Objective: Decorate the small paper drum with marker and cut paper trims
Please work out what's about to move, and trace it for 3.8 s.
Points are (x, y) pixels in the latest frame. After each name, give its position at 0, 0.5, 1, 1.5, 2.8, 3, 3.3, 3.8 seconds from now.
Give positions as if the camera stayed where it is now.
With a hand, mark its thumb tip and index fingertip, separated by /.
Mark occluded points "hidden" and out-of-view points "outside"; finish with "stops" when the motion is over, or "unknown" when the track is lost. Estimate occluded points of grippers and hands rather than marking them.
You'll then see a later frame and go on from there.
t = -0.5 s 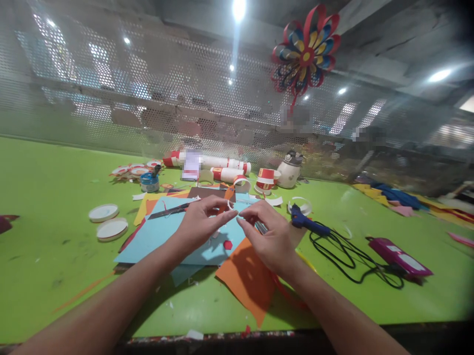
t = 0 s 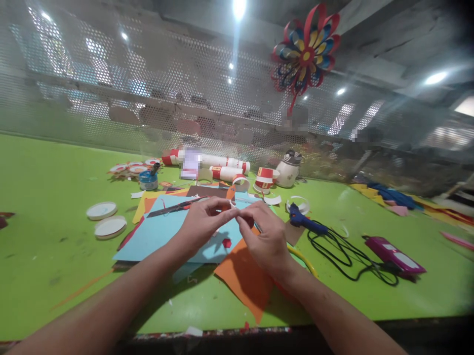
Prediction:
small white curved paper piece: (234, 207) (235, 206) (238, 207) (235, 212) (235, 219) (236, 220) (234, 222) (233, 224)
orange paper cutout strip: (229, 199) (227, 199) (228, 196) (227, 206) (232, 212) stops
left hand: (241, 211)/(236, 213) (233, 204)/(235, 211) (233, 205)/(234, 208) (232, 204)/(236, 205) (236, 217)/(230, 217) (235, 217)/(230, 217) (234, 213)/(229, 216) (231, 214)/(228, 220)
right hand: (241, 217)/(237, 224) (243, 215)/(240, 222) (244, 215)/(244, 223) (243, 221)/(242, 228) (241, 227)/(244, 233) (242, 229)/(246, 234) (240, 231)/(243, 236) (239, 232)/(242, 236)

